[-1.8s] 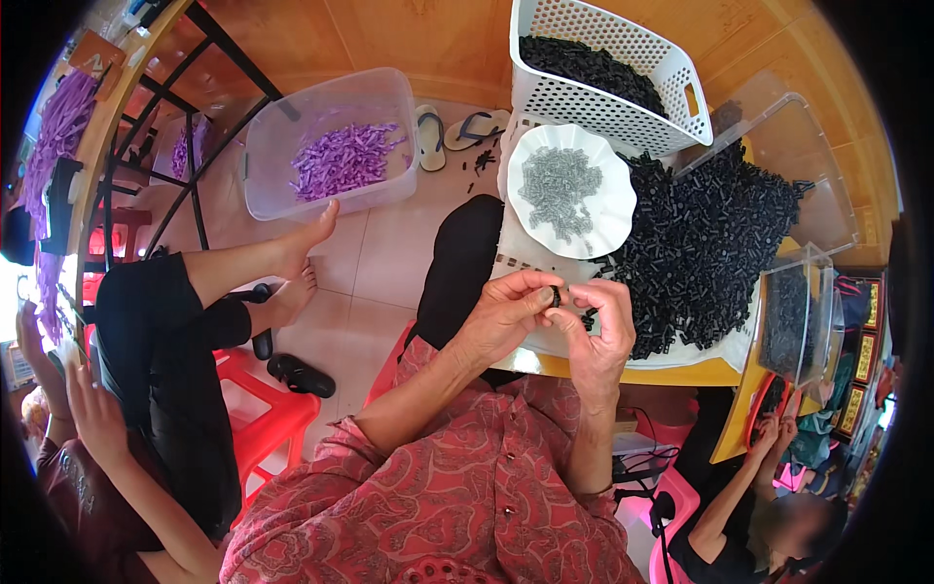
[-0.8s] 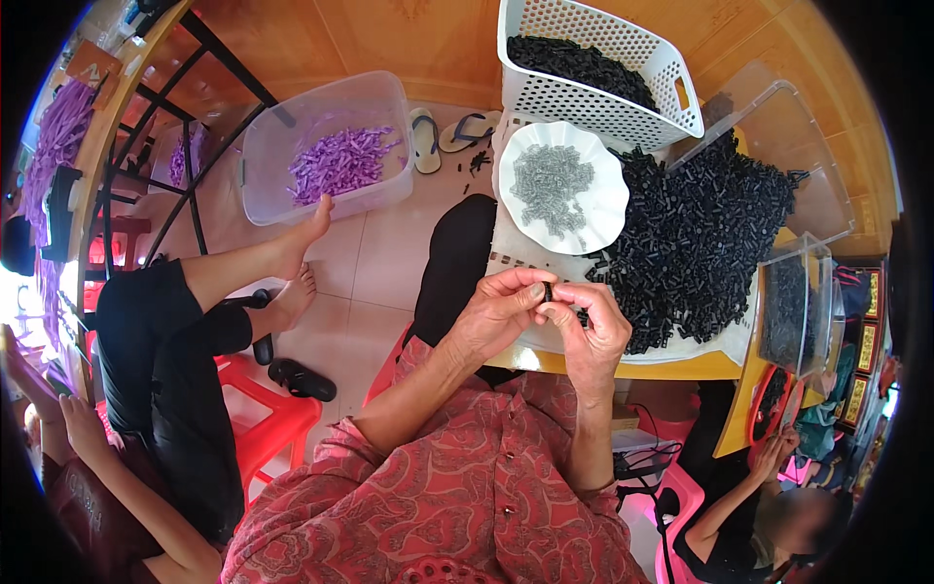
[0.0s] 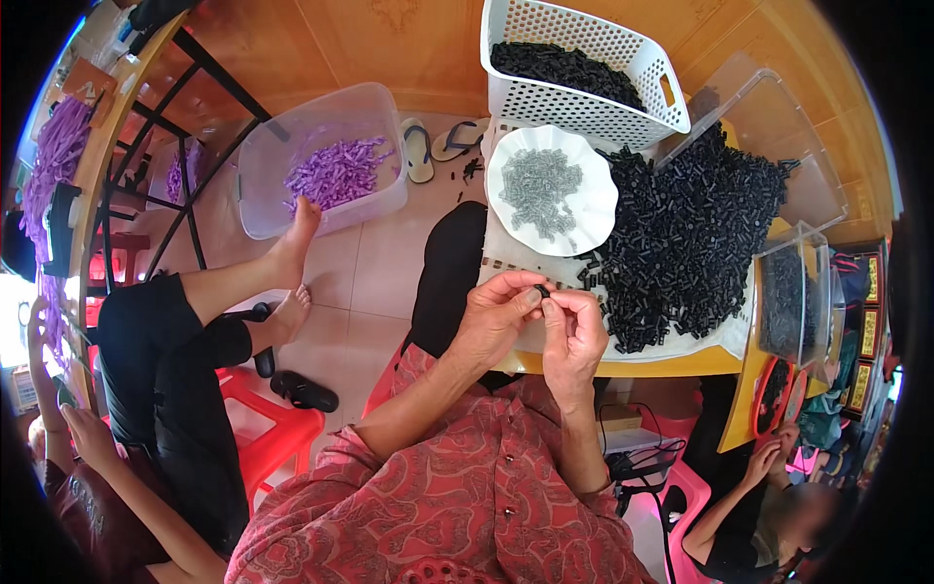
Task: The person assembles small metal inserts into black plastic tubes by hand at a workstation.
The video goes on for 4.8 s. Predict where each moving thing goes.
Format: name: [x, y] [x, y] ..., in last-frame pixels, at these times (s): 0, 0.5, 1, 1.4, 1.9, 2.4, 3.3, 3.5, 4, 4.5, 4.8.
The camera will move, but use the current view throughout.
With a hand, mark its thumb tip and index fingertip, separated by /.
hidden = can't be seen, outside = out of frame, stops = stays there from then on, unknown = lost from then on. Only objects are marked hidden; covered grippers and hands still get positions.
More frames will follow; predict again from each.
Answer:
black plastic tube: [541, 291] [542, 295] [543, 294] [547, 295] [546, 300] [539, 292] [544, 305] [547, 308] [550, 313] [539, 310] [526, 318]
small black plastic plunger: hidden hidden hidden hidden hidden [581, 323] [574, 338] [572, 335] [561, 327] [558, 331] [546, 339]
left hand: [532, 294]/[540, 278] [534, 297]/[543, 283] [536, 297]/[543, 279] [540, 300]/[549, 285] [537, 303]/[548, 295] [529, 291]/[543, 273] [533, 303]/[549, 286] [535, 308]/[549, 290] [535, 316]/[549, 293] [524, 316]/[540, 287] [509, 332]/[522, 295]
right hand: [549, 303]/[555, 302] [550, 304]/[557, 305] [570, 300]/[563, 304] [556, 303]/[551, 319] [552, 309]/[553, 329] [590, 323]/[562, 335] [581, 345]/[576, 321] [575, 346]/[576, 329] [562, 341]/[568, 328] [557, 346]/[563, 331] [546, 352]/[552, 338]

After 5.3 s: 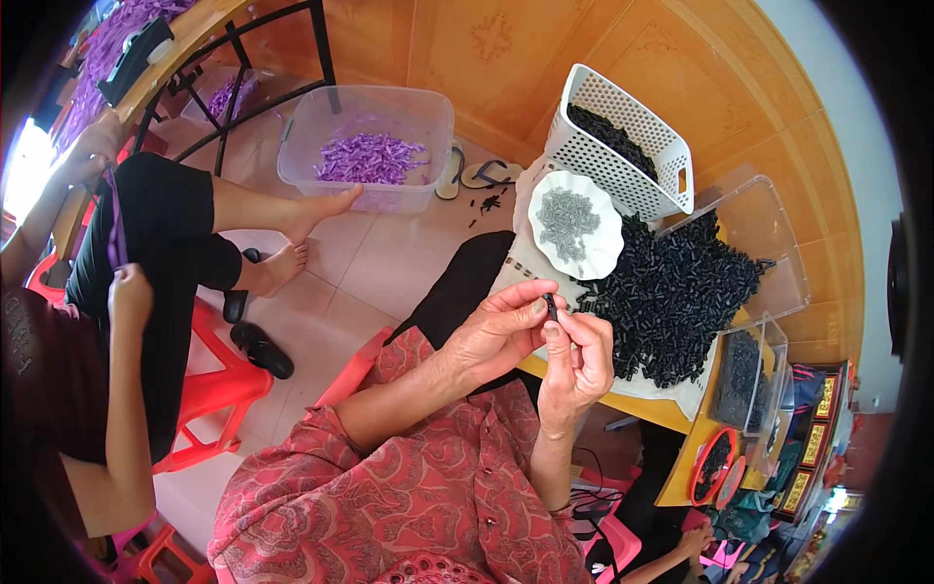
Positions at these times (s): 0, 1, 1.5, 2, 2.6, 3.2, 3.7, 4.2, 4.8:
black plastic tube: [550, 304] [547, 298] [540, 291] [536, 288] [535, 288] [536, 297] [539, 314] [530, 311] [503, 276]
small black plastic plunger: [553, 315] [549, 307] [541, 302] [539, 298] [535, 298] [539, 305] [540, 319] [535, 320] [522, 297]
left hand: [537, 306]/[552, 283] [536, 301]/[548, 280] [530, 295]/[543, 276] [524, 289]/[539, 273] [523, 292]/[538, 276] [529, 300]/[536, 286] [531, 314]/[539, 302] [520, 306]/[527, 294] [492, 276]/[504, 261]
right hand: [552, 325]/[561, 317] [551, 314]/[559, 308] [538, 306]/[551, 302] [535, 300]/[550, 296] [533, 303]/[546, 296] [538, 310]/[550, 304] [537, 329]/[547, 326] [535, 330]/[539, 332] [529, 311]/[533, 298]

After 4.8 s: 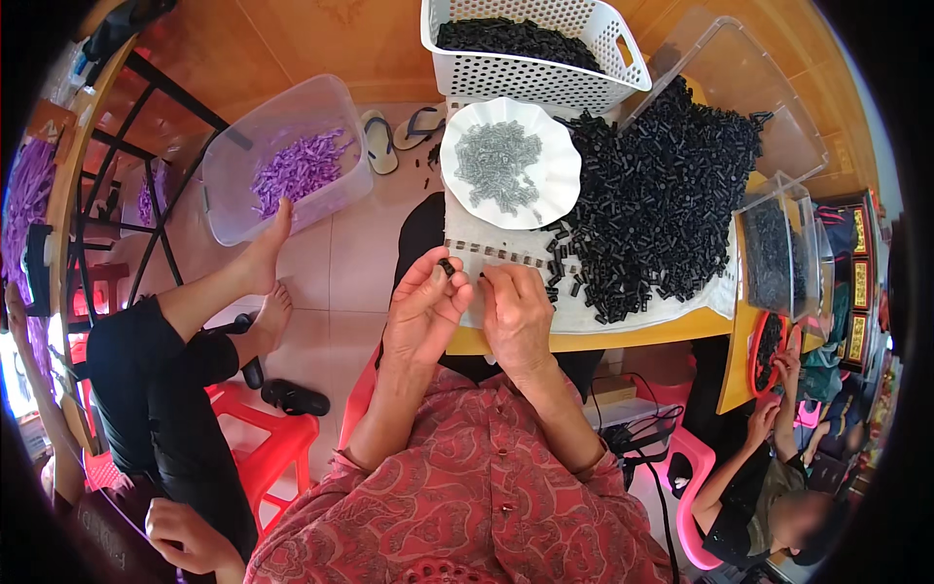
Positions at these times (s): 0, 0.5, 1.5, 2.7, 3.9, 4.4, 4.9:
black plastic tube: [447, 267] [454, 265] [442, 258] [466, 277] [490, 284] stops
left hand: [434, 273]/[441, 250] [441, 271]/[447, 245] [434, 269]/[435, 240] [456, 283]/[460, 262] [478, 287]/[486, 269] [476, 288]/[485, 270] [487, 288]/[496, 267]
right hand: [497, 286]/[494, 273] [520, 293]/[516, 284] [490, 263]/[498, 263] [480, 284]/[487, 288] [581, 278]/[584, 273] [586, 284]/[586, 281] [581, 273]/[578, 262]

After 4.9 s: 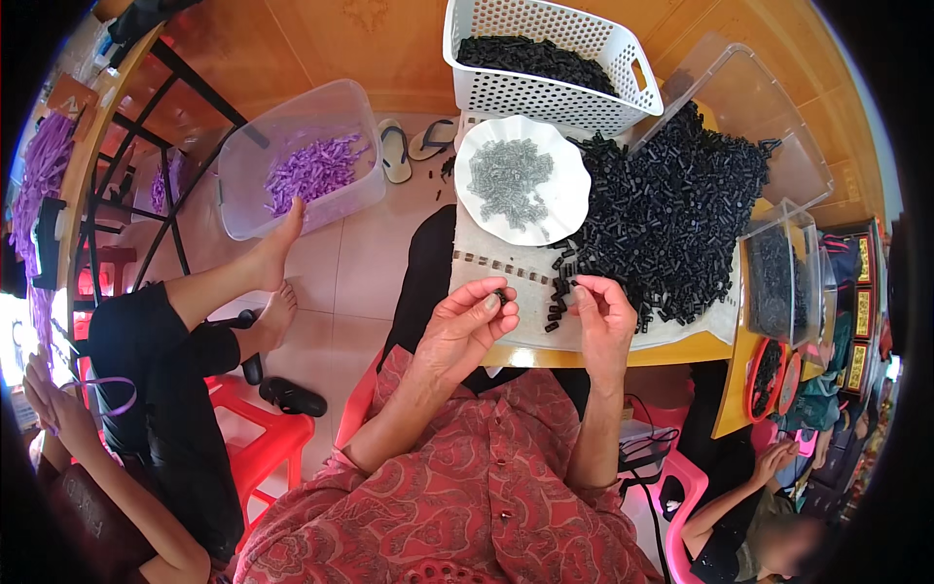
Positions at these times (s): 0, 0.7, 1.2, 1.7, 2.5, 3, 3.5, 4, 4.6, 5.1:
small black plastic plunger: [574, 283] [521, 304] [509, 304] [508, 303] [502, 311] [512, 309] [512, 312] [509, 318] [503, 314] [504, 311]
left hand: [490, 300]/[500, 280] [488, 297]/[498, 278] [490, 300]/[499, 278] [490, 300]/[497, 277] [489, 302]/[496, 272] [500, 323]/[507, 279] [508, 328]/[506, 284] [498, 314]/[506, 279] [487, 305]/[498, 279] [487, 303]/[497, 282]
right hand: [582, 291]/[581, 280] [526, 314]/[529, 302] [517, 313]/[516, 306] [515, 311]/[515, 304] [503, 312]/[515, 276] [509, 317]/[519, 288] [512, 319]/[522, 298] [504, 330]/[519, 299] [507, 321]/[515, 307] [503, 319]/[514, 313]

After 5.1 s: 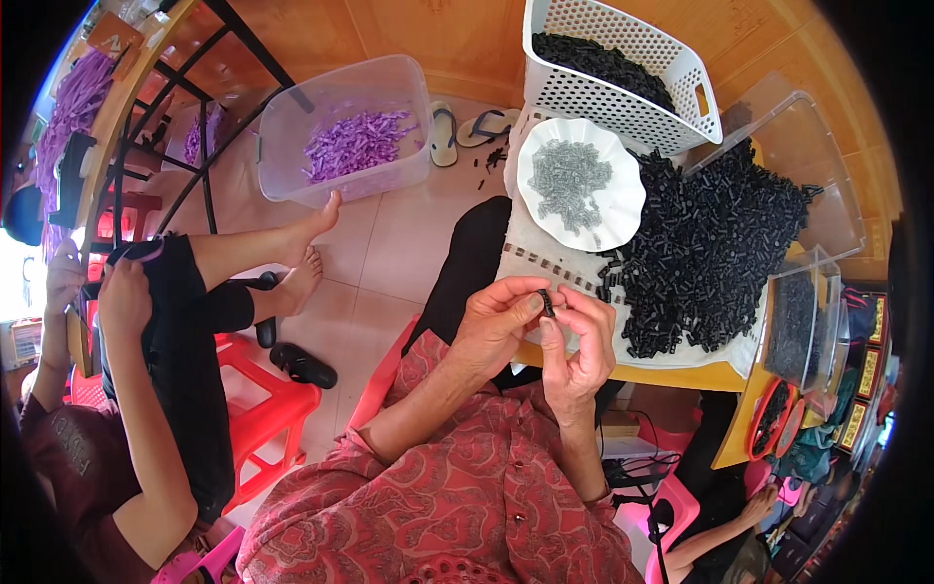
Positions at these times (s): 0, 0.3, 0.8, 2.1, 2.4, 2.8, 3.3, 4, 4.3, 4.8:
black plastic tube: [546, 302] [546, 302] [545, 304] [556, 315] [556, 313] [552, 302] [563, 242] hidden hidden hidden
left hand: [533, 301]/[545, 281] [533, 299]/[544, 280] [534, 300]/[546, 281] [548, 338]/[557, 289] [550, 335]/[558, 288] [548, 318]/[553, 276] [564, 256]/[568, 235] [620, 70]/[602, 56] [598, 186]/[592, 173] [574, 297]/[577, 285]
right hand: [547, 319]/[560, 315] [546, 317]/[563, 313] [546, 318]/[563, 304] [548, 324]/[572, 305] [550, 322]/[572, 303] [547, 322]/[569, 294] [557, 330]/[565, 320] [541, 354]/[546, 346] [584, 362]/[594, 355] [624, 335]/[633, 326]

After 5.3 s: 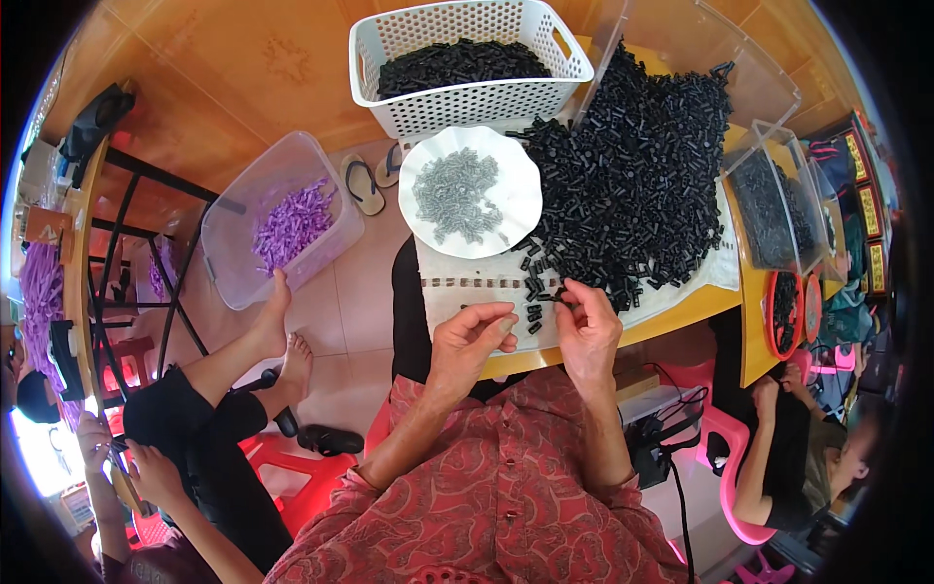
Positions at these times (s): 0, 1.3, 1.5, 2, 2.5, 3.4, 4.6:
black plastic tube: [560, 293] [487, 301] [489, 302] [492, 305] [491, 304] [486, 300] [492, 306]
left hand: [506, 322]/[510, 306] [472, 302]/[490, 292] stops
right hand: [564, 307]/[569, 283] [531, 301]/[528, 281] [534, 296]/[531, 278] [523, 270]/[504, 241] [516, 264]/[496, 238] [494, 263]/[487, 242] [547, 278]/[547, 270]

